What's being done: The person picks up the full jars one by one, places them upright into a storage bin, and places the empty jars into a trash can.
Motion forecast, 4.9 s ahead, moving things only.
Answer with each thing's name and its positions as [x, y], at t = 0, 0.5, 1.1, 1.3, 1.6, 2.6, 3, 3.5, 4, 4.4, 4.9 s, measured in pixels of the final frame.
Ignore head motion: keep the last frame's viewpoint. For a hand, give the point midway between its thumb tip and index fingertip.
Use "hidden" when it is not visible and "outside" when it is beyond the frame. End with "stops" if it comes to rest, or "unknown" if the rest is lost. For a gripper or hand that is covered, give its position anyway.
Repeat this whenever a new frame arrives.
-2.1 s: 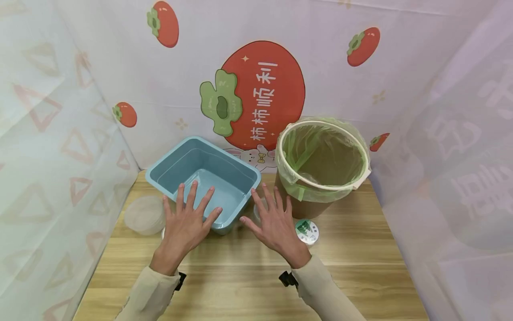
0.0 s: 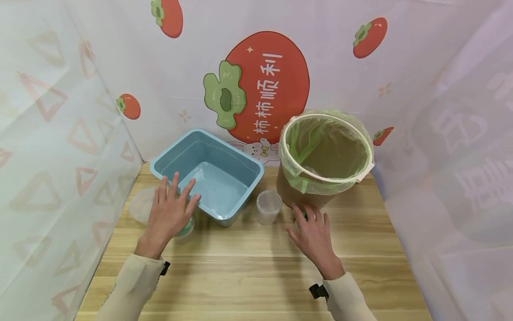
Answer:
small jar with green and white lid: [312, 224] [312, 224] [304, 225] [305, 226] [305, 227] [289, 214] [276, 202] [258, 182] [238, 172] [228, 171] [224, 174]
right hand: [291, 219] [299, 223] [297, 225] [296, 225] [297, 224] [279, 209] [266, 197] [248, 178] [229, 170] [220, 169] [215, 170]

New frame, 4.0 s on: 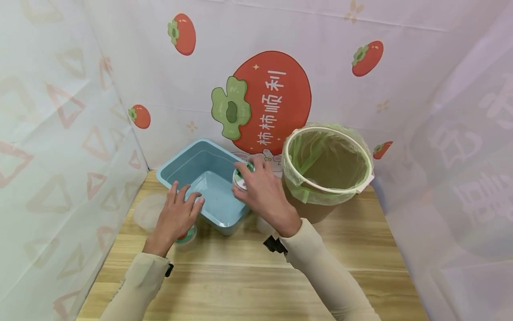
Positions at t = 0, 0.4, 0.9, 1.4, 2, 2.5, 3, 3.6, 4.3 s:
small jar with green and white lid: [244, 177] [234, 176] [230, 180] [229, 186] [228, 198] [228, 204] [226, 209] [225, 210] [228, 204]
right hand: [234, 177] [226, 176] [220, 177] [219, 178] [218, 187] [218, 192] [217, 199] stops

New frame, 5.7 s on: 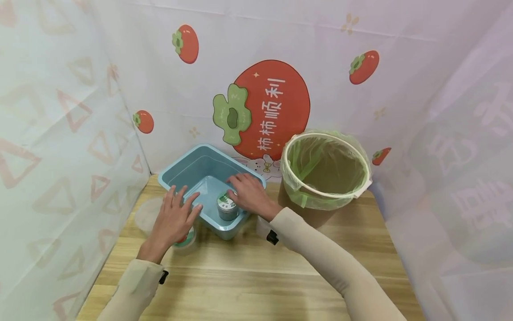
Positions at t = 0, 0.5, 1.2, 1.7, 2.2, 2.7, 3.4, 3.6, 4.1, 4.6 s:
small jar with green and white lid: [185, 239] [185, 239] [185, 239] [185, 239] [185, 239] [185, 239] [187, 235] [186, 234] [180, 232] [178, 219]
left hand: [197, 202] [192, 208] [187, 222] [191, 232] [193, 237] [194, 238] [193, 237] [193, 237] [188, 233] [187, 221]
right hand: [226, 188] [235, 186] [271, 171] [306, 173] [320, 177] [326, 183] [326, 189] [325, 192] stops

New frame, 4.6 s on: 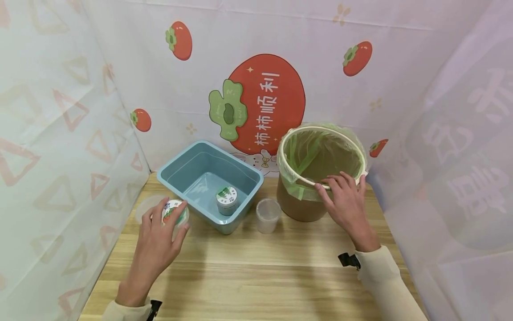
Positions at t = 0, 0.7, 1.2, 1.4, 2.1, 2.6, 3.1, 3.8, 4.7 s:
small jar with green and white lid: [175, 214] [210, 188] [243, 168] [253, 160] [293, 142] [305, 147] [308, 151] hidden hidden
left hand: [185, 216] [221, 191] [254, 172] [264, 163] [305, 146] [317, 150] [318, 156] [312, 163] [296, 166]

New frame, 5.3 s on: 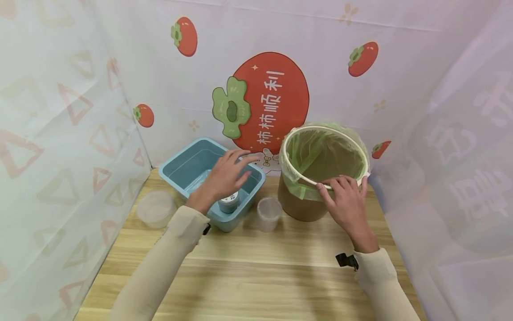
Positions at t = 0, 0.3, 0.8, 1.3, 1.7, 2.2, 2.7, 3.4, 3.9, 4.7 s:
wide round translucent plastic container: [156, 209] [156, 209] [156, 209] [156, 209] [156, 209] [156, 209] [156, 209] [158, 208] [157, 207] [150, 200]
left hand: [254, 166] [231, 175] [193, 180] [165, 190] [164, 200] [168, 212] [169, 214] [167, 211] [167, 211] [158, 204]

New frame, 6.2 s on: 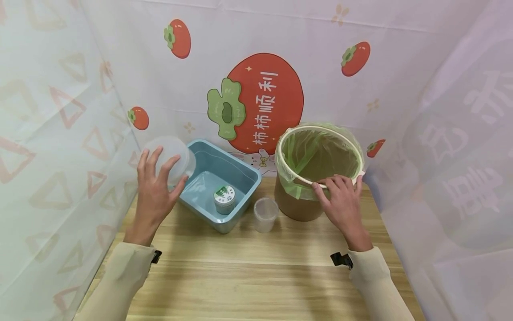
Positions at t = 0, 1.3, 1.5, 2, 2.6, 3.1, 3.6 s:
wide round translucent plastic container: [168, 161] [265, 135] [284, 135] [308, 146] [310, 165] hidden hidden
left hand: [180, 168] [278, 146] [294, 148] [319, 156] [321, 167] [315, 167] [298, 167]

